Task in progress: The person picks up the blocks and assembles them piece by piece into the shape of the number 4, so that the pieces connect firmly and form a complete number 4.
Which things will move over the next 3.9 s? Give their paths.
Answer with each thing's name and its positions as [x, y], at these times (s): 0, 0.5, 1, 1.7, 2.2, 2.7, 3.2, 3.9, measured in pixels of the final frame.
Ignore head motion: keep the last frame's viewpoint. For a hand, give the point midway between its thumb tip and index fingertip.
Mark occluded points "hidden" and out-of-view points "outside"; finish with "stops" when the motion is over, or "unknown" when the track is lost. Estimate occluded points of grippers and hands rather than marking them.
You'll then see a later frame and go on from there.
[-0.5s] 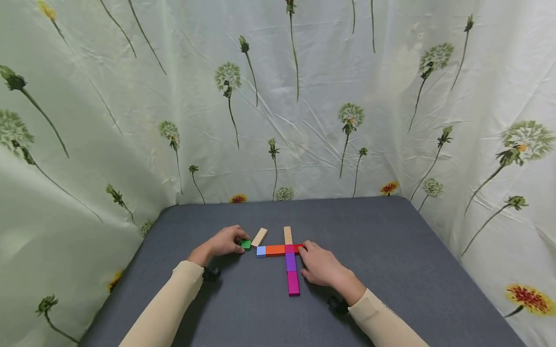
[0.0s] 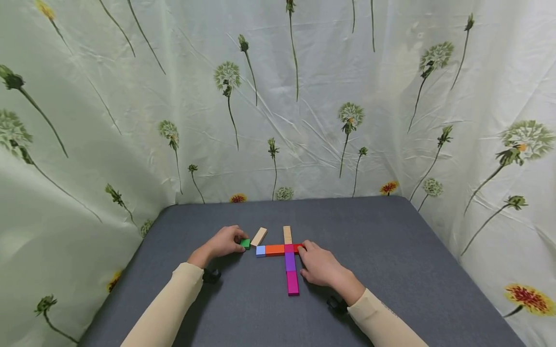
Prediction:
small green block: [245, 243] [245, 239] [249, 229] [258, 222] [264, 217] [270, 223] [271, 224] hidden
left hand: [244, 247] [244, 241] [248, 231] [257, 225] [263, 220] [263, 221] [269, 223] unknown

